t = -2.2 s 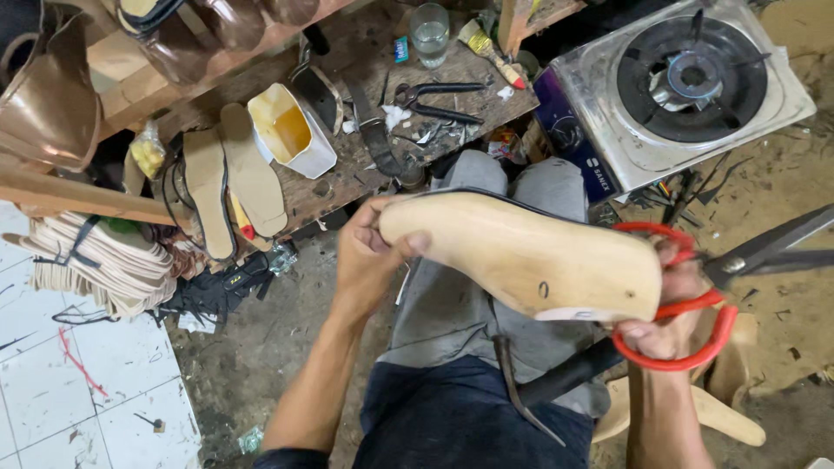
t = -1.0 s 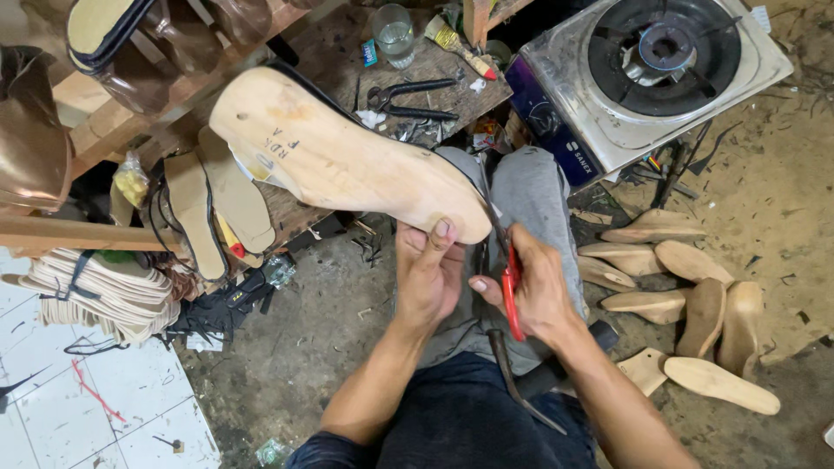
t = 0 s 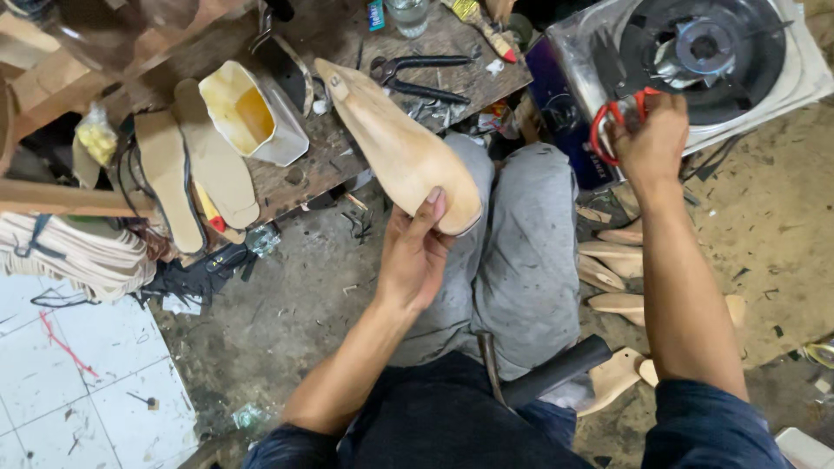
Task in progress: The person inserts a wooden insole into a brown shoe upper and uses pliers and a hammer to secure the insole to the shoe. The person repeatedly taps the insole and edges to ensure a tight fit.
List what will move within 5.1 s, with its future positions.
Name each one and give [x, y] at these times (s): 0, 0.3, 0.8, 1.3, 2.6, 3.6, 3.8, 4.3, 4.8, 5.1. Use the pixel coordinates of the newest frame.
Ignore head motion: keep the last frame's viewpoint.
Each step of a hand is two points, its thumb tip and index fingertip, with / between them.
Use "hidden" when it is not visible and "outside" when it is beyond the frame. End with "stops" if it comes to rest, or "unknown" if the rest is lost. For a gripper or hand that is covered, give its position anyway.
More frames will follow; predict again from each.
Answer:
wooden shoe last with insole: [404, 150] [396, 157] [424, 181] [481, 198] [487, 220] [471, 213] [474, 212] [447, 271] stops
stack of brown shoe uppers with black lining: [7, 124] [7, 124] [7, 124] [7, 124] [7, 124] [7, 124] [7, 124] outside [338, 203] [323, 233]
left hand: [431, 200]/[430, 179] [429, 191]/[431, 172] [484, 205]/[468, 181] [407, 218]/[392, 194] [436, 238]/[418, 185] [599, 221]/[637, 151] [598, 211]/[642, 147] outside [413, 276]/[380, 229] [395, 302]/[383, 238]
right hand: [613, 124]/[641, 110] [621, 124]/[642, 105] [524, 216]/[513, 239] [566, 190]/[565, 213] [614, 177]/[601, 201] [622, 186]/[606, 194] [612, 187]/[595, 192] [633, 240]/[639, 234] [439, 308]/[456, 235] [436, 303]/[475, 245]

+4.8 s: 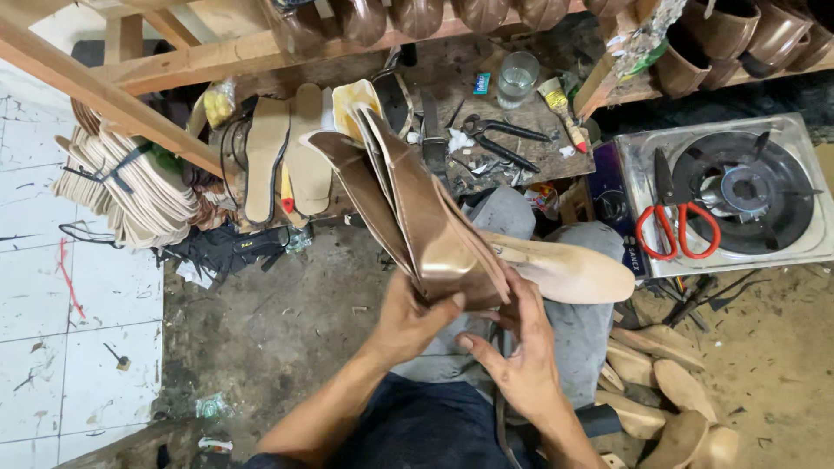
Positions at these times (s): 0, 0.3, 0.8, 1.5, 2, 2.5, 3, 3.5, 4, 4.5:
brown shoe upper: hidden [422, 235] [476, 258] [774, 357] outside outside outside [746, 165] [798, 129] outside
stack of brown shoe uppers with black lining: [414, 215] [397, 234] [327, 231] [273, 143] [271, 155] stops
left hand: [462, 295]/[444, 247] [448, 309]/[450, 253] [452, 345]/[414, 239] [340, 204]/[318, 173] [642, 283]/[692, 262] [784, 133]/[788, 123] [789, 177]/[793, 162] [701, 140]/[705, 125] [698, 146]/[709, 137] [792, 160]/[800, 146]
right hand: [475, 333]/[510, 272] [474, 327]/[526, 285] [528, 377]/[566, 368] [773, 398]/[782, 384] [695, 346]/[722, 338] [508, 346]/[510, 338] [511, 340]/[514, 331] [504, 338]/[506, 328] stops

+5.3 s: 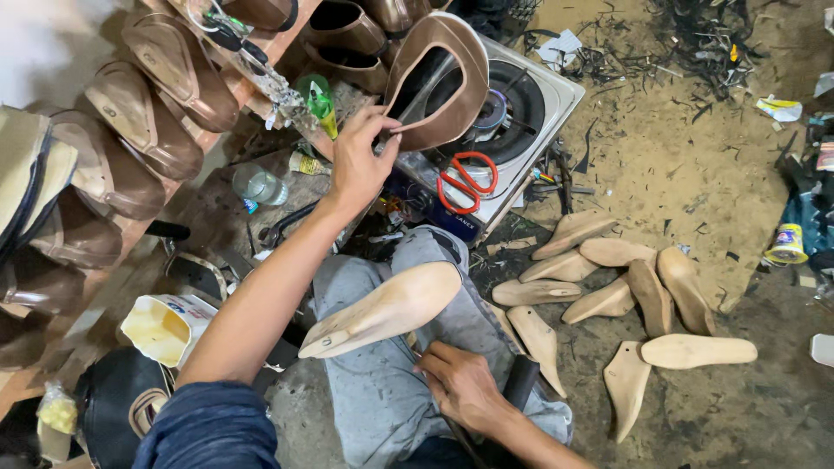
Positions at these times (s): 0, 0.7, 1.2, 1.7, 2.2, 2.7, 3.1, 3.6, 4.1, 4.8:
wooden shoe last with insole: [384, 310] [384, 310] [384, 310] [384, 310] [390, 313] [393, 318] [441, 308] [451, 309] [453, 313] [395, 327]
brown shoe upper: [440, 81] [449, 151] [399, 274] [395, 296] [411, 292] [413, 297] [444, 298] [442, 297] [446, 301] [423, 311]
left hand: [396, 136]/[393, 121] [381, 206]/[372, 197] [286, 340]/[267, 309] [314, 362]/[302, 340] [338, 356]/[328, 335] [333, 365]/[316, 338] [364, 357]/[352, 329] [380, 370]/[363, 333] [382, 379]/[360, 338] [349, 371]/[322, 344]
right hand: [428, 375]/[421, 369] [503, 287]/[491, 266] [505, 228]/[502, 228] [462, 256]/[474, 254] [479, 255]/[489, 255] [500, 255]/[501, 255] [531, 258]/[536, 259] [526, 255]/[526, 254] [534, 258]/[539, 260] [507, 281]/[511, 281]

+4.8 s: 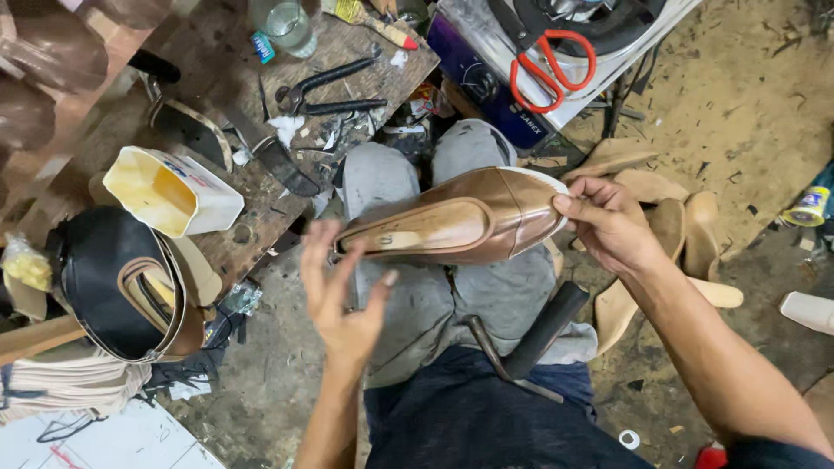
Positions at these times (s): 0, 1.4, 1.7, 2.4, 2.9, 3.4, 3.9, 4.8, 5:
wooden shoe last with insole: [424, 231] [317, 251] [345, 242] [441, 207] [433, 214] [464, 179] [433, 147] [474, 191] [422, 171]
brown shoe upper: [459, 218] [310, 249] [344, 242] [511, 246] [502, 267] [474, 158] [439, 145] [490, 171] [494, 195]
black pincer pliers: [323, 92] [316, 88] [496, 51] [608, 295] [600, 285] [524, 188] [586, 347] [548, 196] [569, 228]
left hand: [387, 271]/[365, 238] [269, 250]/[242, 225] [333, 235]/[302, 182] [526, 253]/[550, 217] [522, 274]/[556, 243] [473, 176]/[485, 115] [428, 113]/[422, 48] [485, 187]/[511, 136] [501, 204]/[526, 163]
right hand: [562, 200]/[566, 200] [346, 107]/[346, 88] [506, 40]/[483, 23] [617, 338]/[580, 306] [611, 333]/[632, 312] [506, 229]/[516, 199] [622, 397]/[580, 398] [543, 263]/[531, 226] [561, 280]/[544, 251]

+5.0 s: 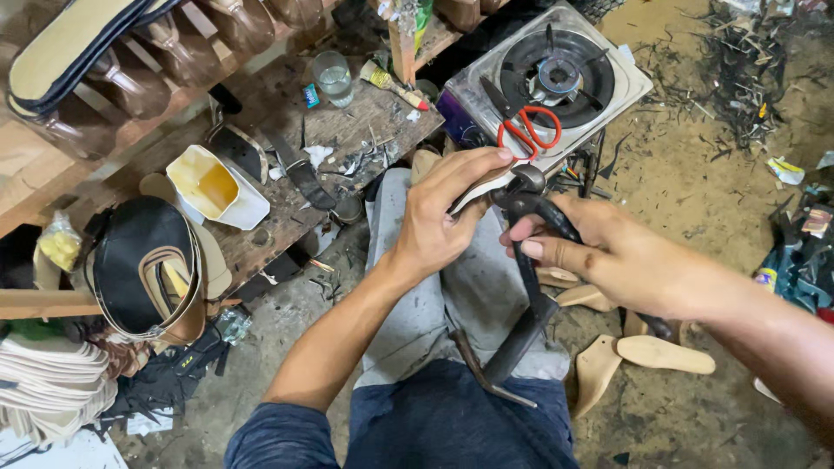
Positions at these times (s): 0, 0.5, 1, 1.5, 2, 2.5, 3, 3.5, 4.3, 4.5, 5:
wooden shoe last with insole: [427, 164] [462, 185] [458, 155] [459, 156] [436, 164] [411, 197] [466, 214] [454, 216] [461, 226] [472, 228] [475, 232]
brown shoe upper: [480, 185] [469, 169] [469, 140] [473, 138] [440, 158] [455, 218] [497, 217] [482, 211] [477, 218] [481, 220] [484, 222]
black pincer pliers: [537, 224] [521, 188] [499, 168] [498, 164] [473, 309] [469, 340] stops
left hand: [484, 198]/[502, 156] [472, 184]/[493, 136] [464, 150]/[475, 95] [463, 144]/[480, 95] [442, 144]/[438, 107] [501, 246]/[523, 215] [463, 244]/[438, 200] [389, 227]/[394, 201] [398, 246]/[393, 206] [403, 252]/[400, 218] [401, 260]/[404, 225]
right hand: [527, 248]/[516, 233] [505, 216]/[519, 191] [489, 185]/[506, 180] [483, 174]/[501, 165] [464, 309]/[465, 303] [539, 243]/[528, 234] [579, 211]/[583, 211] [566, 209]/[572, 212] stops

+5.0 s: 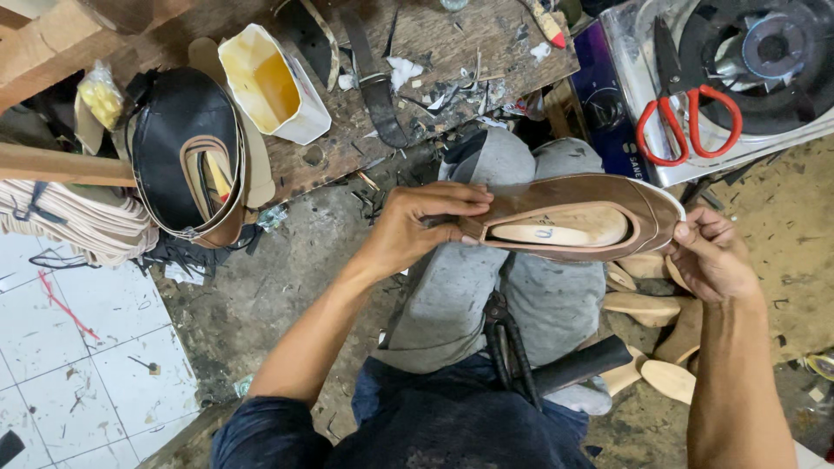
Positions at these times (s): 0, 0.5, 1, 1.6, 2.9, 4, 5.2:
wooden shoe last with insole: [558, 225] [554, 224] [544, 224] [504, 209] [534, 144] [595, 220] [583, 196]
brown shoe upper: [573, 218] [572, 216] [573, 214] [547, 210] [544, 136] [599, 212] [610, 177]
black pincer pliers: [508, 341] [508, 341] [508, 341] [508, 341] [515, 345] [658, 319] [615, 209]
left hand: [465, 242]/[483, 206] [464, 241]/[478, 202] [457, 237]/[472, 203] [431, 208]/[437, 179] [557, 107]/[560, 23] [598, 224]/[630, 171] [581, 186]/[649, 145]
right hand: [681, 227]/[684, 227] [681, 226]/[688, 231] [681, 226]/[682, 229] [656, 224]/[658, 225] [532, 370]/[526, 350] [645, 367]/[630, 323] [592, 228]/[619, 230]

